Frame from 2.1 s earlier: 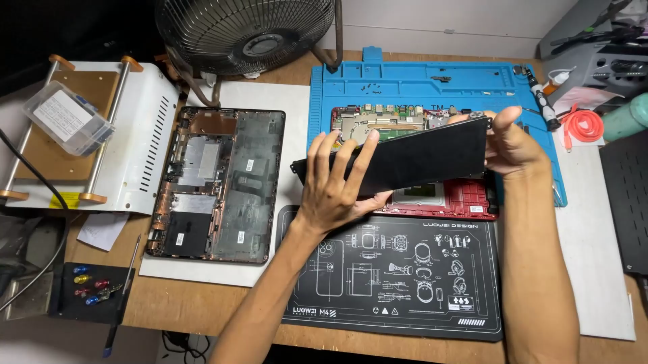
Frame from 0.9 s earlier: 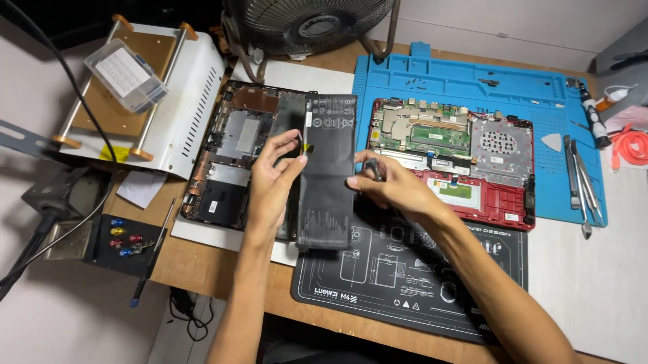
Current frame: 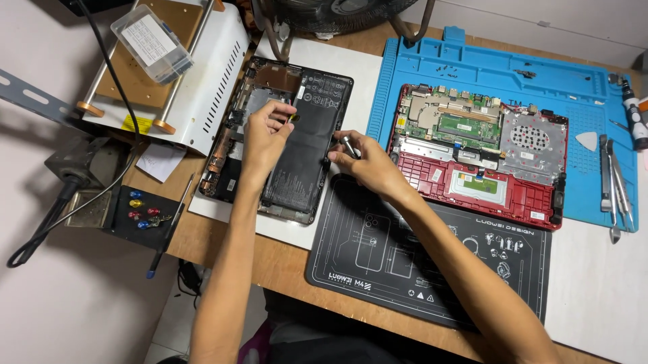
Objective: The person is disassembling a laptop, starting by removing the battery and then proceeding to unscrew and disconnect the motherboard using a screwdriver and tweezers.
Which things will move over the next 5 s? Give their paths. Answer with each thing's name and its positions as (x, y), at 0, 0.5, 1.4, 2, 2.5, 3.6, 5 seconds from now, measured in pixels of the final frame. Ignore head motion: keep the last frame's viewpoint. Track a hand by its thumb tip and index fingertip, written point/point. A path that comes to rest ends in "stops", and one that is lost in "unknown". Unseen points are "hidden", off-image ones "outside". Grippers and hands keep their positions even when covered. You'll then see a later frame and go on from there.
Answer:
black and silver precision screwdriver: (350, 148) (339, 157) (368, 144) (518, 91) (484, 148) (477, 158) (453, 162)
left hand: (291, 126)/(296, 111) (292, 129)/(300, 115) (328, 131)/(328, 122) (407, 112)/(412, 112) (453, 148)/(456, 146) (448, 156)/(476, 146) (432, 157)/(454, 149)
right hand: (330, 156)/(335, 137) (330, 167)/(324, 147) (361, 153)/(363, 152) (507, 92)/(502, 102) (501, 151)/(506, 142) (480, 163)/(485, 151) (501, 156)/(502, 163)

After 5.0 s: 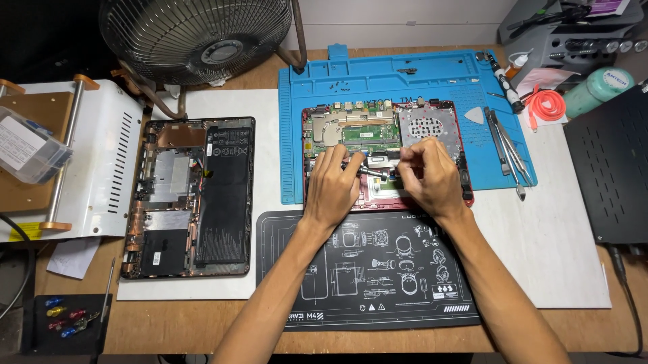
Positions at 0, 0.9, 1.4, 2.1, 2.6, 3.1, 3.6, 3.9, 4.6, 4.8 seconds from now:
black and silver precision screwdriver: (364, 171) (367, 175) (359, 176) (360, 178) (359, 178) (361, 178) (361, 167) (366, 157) (364, 162) (366, 163)
silver metal tweezers: (508, 150) (508, 150) (496, 130) (501, 108) (450, 129) (449, 105) (436, 121) (429, 124) (421, 136) (425, 135)
left hand: (346, 171)/(361, 160) (347, 172)/(363, 160) (342, 167)/(354, 156) (337, 173)/(355, 157) (343, 175)/(354, 156) (343, 174)/(356, 156) (349, 155)/(358, 148) (356, 151)/(362, 150) (347, 159)/(355, 157) (347, 157)/(358, 155)
right hand: (406, 153)/(408, 160) (458, 123)/(456, 119) (509, 138)/(512, 133) (512, 127)/(506, 115) (448, 144)/(429, 135) (421, 151)/(419, 138) (444, 139)/(450, 121) (436, 138)/(435, 120) (433, 146)/(426, 134) (438, 145)/(431, 135)

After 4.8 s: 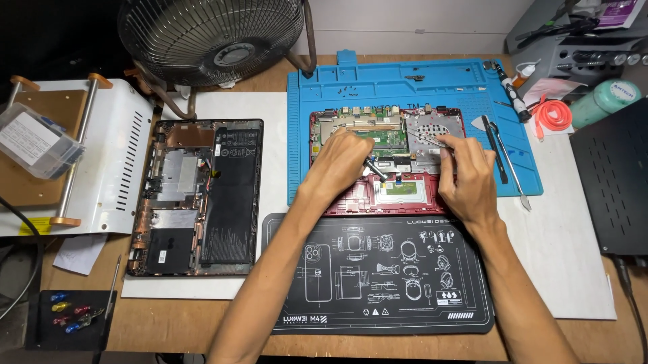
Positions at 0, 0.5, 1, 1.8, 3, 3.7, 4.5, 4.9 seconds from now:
black and silver precision screwdriver: (372, 167) (375, 171) (377, 173) (376, 168) (322, 114) (309, 117) stops
silver metal tweezers: (431, 141) (427, 144) (426, 147) (425, 147) (411, 151) (405, 152) (396, 160) (394, 160)
left hand: (353, 161)/(365, 159) (359, 158)/(369, 158) (366, 156)/(364, 170) (360, 158)/(373, 151) (326, 125)/(314, 115) (313, 114)/(312, 124) stops
right hand: (444, 150)/(437, 141) (439, 153)/(432, 144) (433, 154)/(431, 144) (432, 155)/(428, 144) (427, 160)/(421, 150) (426, 164)/(418, 154) (416, 170)/(403, 163) (419, 169)/(401, 161)

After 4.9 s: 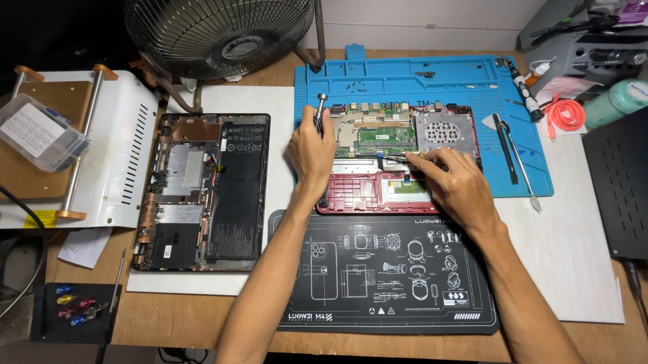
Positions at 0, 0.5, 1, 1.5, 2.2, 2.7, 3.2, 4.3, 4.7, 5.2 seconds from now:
black and silver precision screwdriver: (319, 114) (319, 114) (320, 113) (319, 114) (319, 114) (319, 114) (319, 114) (325, 114) (329, 111) (331, 109)
silver metal tweezers: (403, 159) (403, 157) (405, 157) (407, 157) (410, 154) (410, 154) (410, 153) (417, 150) (420, 147) (458, 128)
left hand: (325, 113)/(322, 124) (325, 113)/(322, 124) (323, 113)/(323, 125) (325, 113)/(323, 125) (326, 114)/(323, 125) (325, 114)/(324, 124) (324, 114)/(325, 125) (333, 111)/(332, 122) (334, 110)/(331, 108) (335, 113)/(336, 107)
right hand: (428, 168)/(410, 160) (429, 169)/(411, 163) (432, 170)/(414, 162) (431, 167)/(414, 160) (435, 164)/(420, 158) (436, 165)/(420, 157) (435, 164)/(422, 157) (440, 160)/(425, 155) (445, 158)/(431, 151) (483, 143)/(470, 135)

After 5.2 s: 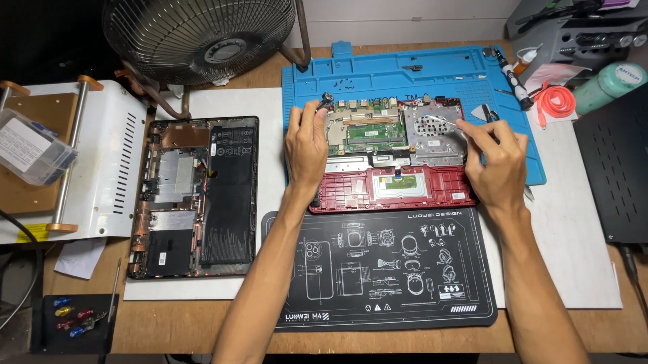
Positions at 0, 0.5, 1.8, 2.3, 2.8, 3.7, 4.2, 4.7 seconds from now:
silver metal tweezers: (447, 121) (520, 113) (526, 117) (506, 122) (419, 151) (407, 162) stops
right hand: (472, 135)/(460, 127) (537, 129)/(528, 114) (539, 132)/(536, 116) (517, 123)/(517, 127) (424, 150)/(432, 151) (408, 162)/(414, 163) stops

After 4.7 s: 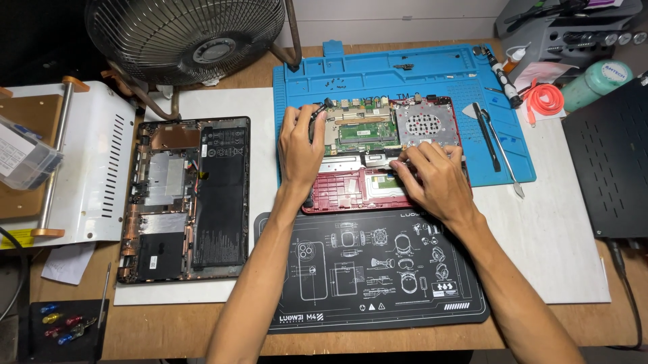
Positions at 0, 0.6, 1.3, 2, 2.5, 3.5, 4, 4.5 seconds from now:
silver metal tweezers: (395, 161) (395, 161) (397, 167) (393, 175) (391, 173) (390, 174) (392, 174) (391, 154)
right hand: (396, 163)/(403, 163) (394, 164)/(401, 164) (392, 170)/(405, 163) (397, 183)/(397, 173) (396, 179)/(396, 173) (396, 180)/(397, 175) (393, 181)/(397, 171) (407, 156)/(409, 154)

